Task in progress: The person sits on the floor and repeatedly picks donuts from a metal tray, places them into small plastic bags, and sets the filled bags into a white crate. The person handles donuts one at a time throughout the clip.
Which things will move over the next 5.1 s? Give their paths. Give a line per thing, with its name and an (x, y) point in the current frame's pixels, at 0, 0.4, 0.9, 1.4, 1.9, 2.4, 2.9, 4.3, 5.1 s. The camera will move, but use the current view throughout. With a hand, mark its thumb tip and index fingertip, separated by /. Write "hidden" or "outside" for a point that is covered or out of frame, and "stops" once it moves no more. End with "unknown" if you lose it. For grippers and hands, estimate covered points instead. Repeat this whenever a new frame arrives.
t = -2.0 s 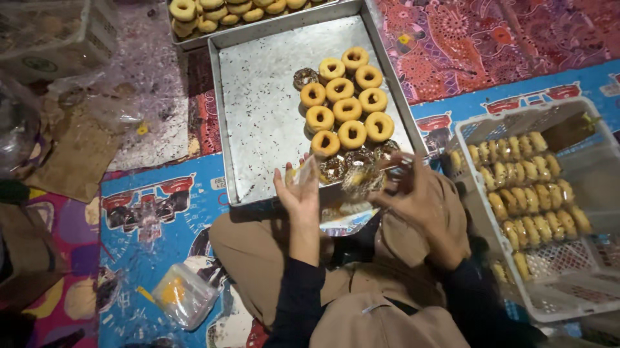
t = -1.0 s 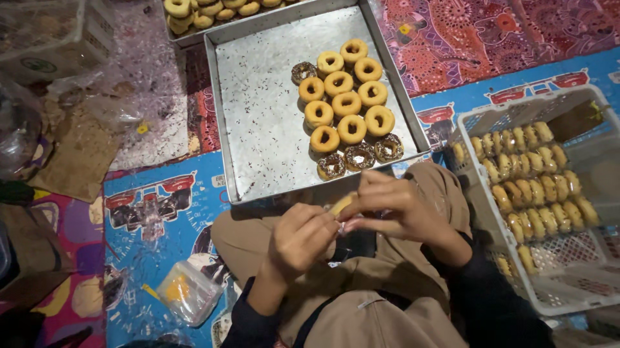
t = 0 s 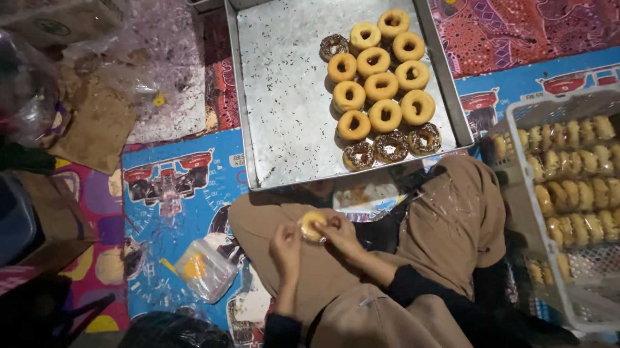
golden ring donut: (354, 126) (354, 126) (354, 126) (354, 126) (354, 126) (354, 126) (354, 126) (358, 238) (332, 223)
small clear bag with yellow label: hidden hidden hidden hidden hidden hidden (420, 196) (359, 241) (333, 230)
stack of bagged donuts: hidden hidden (564, 228) (585, 261) (600, 247) (590, 272) stops
left hand: (298, 225)/(295, 230) (317, 189)/(313, 188) (435, 251)/(441, 225) (363, 210)/(374, 207) (322, 219)/(331, 215) (318, 232)/(322, 228) (419, 243)/(409, 211) (335, 197)/(340, 190) (325, 249)/(324, 238)
right hand: (323, 225)/(326, 230) (331, 190)/(334, 186) (539, 241)/(579, 216) (584, 255)/(615, 251) (579, 234)/(600, 229) (352, 182)/(352, 158) (388, 241)/(383, 222) (358, 225)/(338, 189) (400, 220)/(384, 213)

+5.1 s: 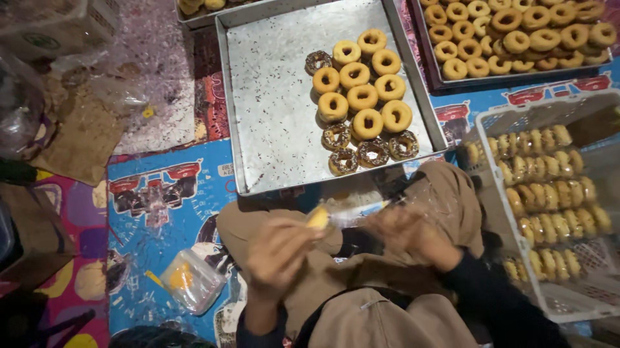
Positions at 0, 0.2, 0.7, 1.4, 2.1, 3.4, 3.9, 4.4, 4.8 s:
golden ring donut: (318, 218) (284, 237) (285, 242) hidden hidden hidden hidden hidden hidden
golden ring donut: (367, 124) (367, 124) (367, 124) (367, 124) (370, 120) (283, 174) (356, 250) (357, 205) (315, 257)
small clear bag with yellow label: (318, 218) (283, 241) (285, 244) hidden hidden hidden hidden hidden hidden
small clear bag with yellow label: hidden hidden hidden (353, 195) (261, 166) (281, 174) (362, 248) (365, 208) (319, 259)
left hand: (311, 237)/(310, 226) (267, 203)/(270, 202) (271, 238)/(267, 245) (359, 204)/(357, 200) (239, 164)/(251, 159) (289, 177)/(261, 138) (352, 209)/(348, 193) (355, 228)/(354, 220) (300, 216)/(299, 216)
right hand: (382, 218)/(366, 211) (386, 234)/(392, 224) (317, 230)/(318, 239) (361, 215)/(356, 205) (360, 123)/(382, 106) (316, 194)/(315, 173) (359, 223)/(356, 209) (368, 238)/(363, 227) (354, 256)/(340, 215)

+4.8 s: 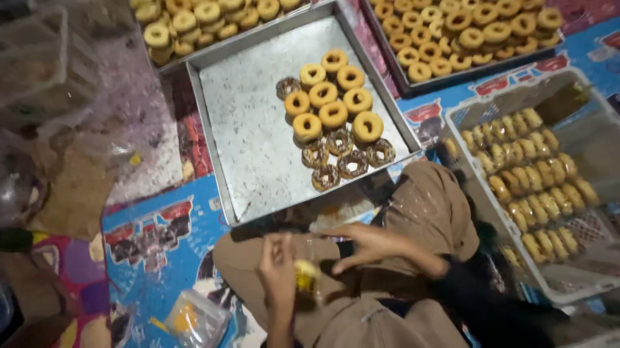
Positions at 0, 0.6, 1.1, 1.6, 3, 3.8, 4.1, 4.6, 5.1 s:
golden ring donut: (367, 127) (367, 127) (367, 127) (364, 122) (361, 256) (306, 260) (277, 262) hidden hidden
small clear bag with yellow label: hidden hidden (338, 217) (279, 187) (360, 253) (307, 259) (277, 263) hidden hidden
left hand: (281, 238)/(281, 238) (276, 215)/(267, 211) (362, 217)/(363, 214) (267, 183)/(270, 179) (340, 232)/(332, 223) (276, 221)/(280, 219) (261, 261)/(258, 268) (283, 206)/(273, 195) (322, 229)/(311, 220)
right hand: (339, 270)/(321, 231) (321, 208)/(322, 198) (366, 233)/(361, 230) (348, 129)/(370, 109) (360, 222)/(344, 195) (349, 243)/(334, 216) (292, 255)/(293, 263) (331, 207)/(340, 191) (351, 190)/(352, 187)

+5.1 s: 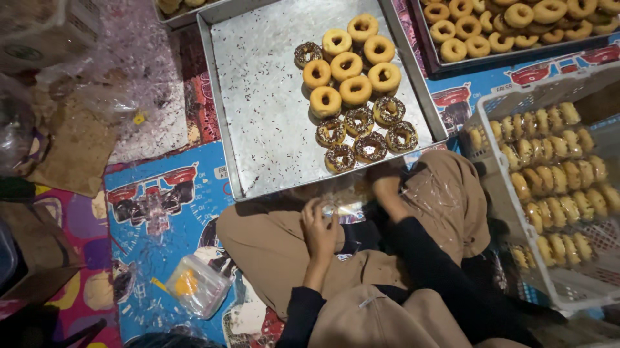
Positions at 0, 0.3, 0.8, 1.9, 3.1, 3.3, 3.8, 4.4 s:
golden ring donut: (325, 102) (325, 102) (325, 102) (325, 102) (318, 197) (348, 243) (335, 248) (273, 233)
small clear bag with yellow label: hidden (364, 207) (372, 222) (334, 187) (316, 200) (348, 246) (334, 249) (273, 236)
left hand: (336, 213)/(325, 203) (375, 206)/(375, 208) (340, 196)/(341, 184) (321, 186)/(318, 161) (283, 196)/(269, 183) (325, 213)/(321, 207) (325, 255)/(323, 247) (260, 245)/(258, 245)
right hand: (369, 172)/(370, 169) (384, 222)/(376, 212) (389, 215)/(386, 193) (340, 236)/(332, 210) (314, 205)/(302, 177) (349, 215)/(332, 184) (344, 232)/(338, 224) (296, 235)/(298, 234)

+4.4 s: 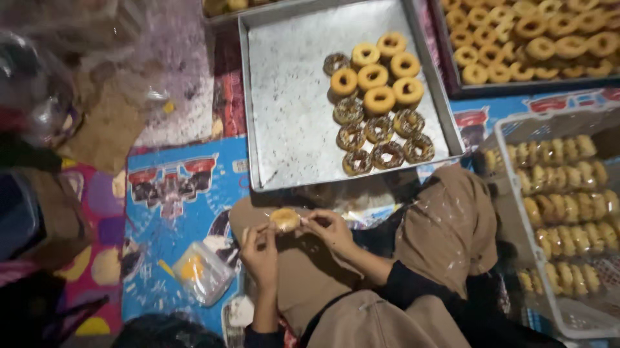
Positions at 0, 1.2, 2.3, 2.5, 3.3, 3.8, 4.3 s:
stack of bagged donuts: hidden (372, 202) (608, 251) (598, 251) hidden hidden hidden
left hand: (271, 228)/(269, 228) (359, 209)/(358, 193) (362, 207)/(369, 204) (350, 213)/(357, 208) (301, 212)/(298, 200) (302, 211)/(298, 202) (318, 204)/(307, 186)
right hand: (305, 223)/(307, 223) (364, 216)/(371, 184) (601, 248)/outside (597, 241)/outside (353, 172)/(358, 150) (334, 165)/(332, 144) (346, 194)/(342, 190)

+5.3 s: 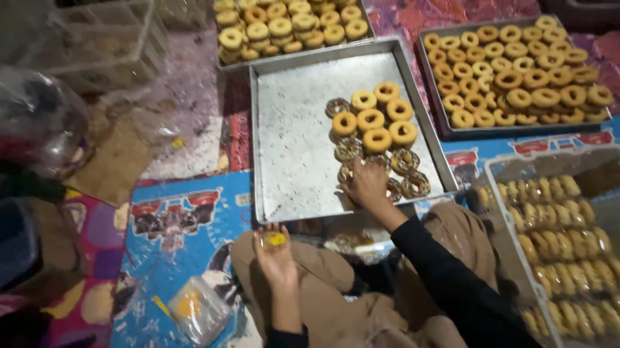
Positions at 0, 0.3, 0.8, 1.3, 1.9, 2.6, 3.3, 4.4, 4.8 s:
chocolate sprinkle donut: (348, 175) (347, 169) (369, 202) (324, 207) (368, 250) (306, 311) (315, 256) hidden hidden
small clear bag with yellow label: (274, 239) (278, 241) (300, 187) (324, 205) (373, 253) (309, 314) (316, 253) hidden hidden
small clear bag with yellow label: hidden hidden hidden hidden hidden hidden hidden (409, 243) (287, 213)
left hand: (255, 238)/(261, 231) (257, 239)/(264, 231) (271, 188)/(288, 177) (322, 210)/(301, 190) (364, 258)/(361, 252) (301, 271)/(302, 266) (306, 250)/(297, 258) (414, 273)/(416, 260) (269, 203)/(275, 199)
right hand: (341, 185)/(360, 153) (338, 176)/(352, 147) (376, 225)/(408, 182) (361, 229)/(369, 188) (389, 255)/(377, 242) (380, 280)/(371, 254) (362, 243)/(367, 242) (409, 270)/(405, 246) (350, 210)/(361, 182)

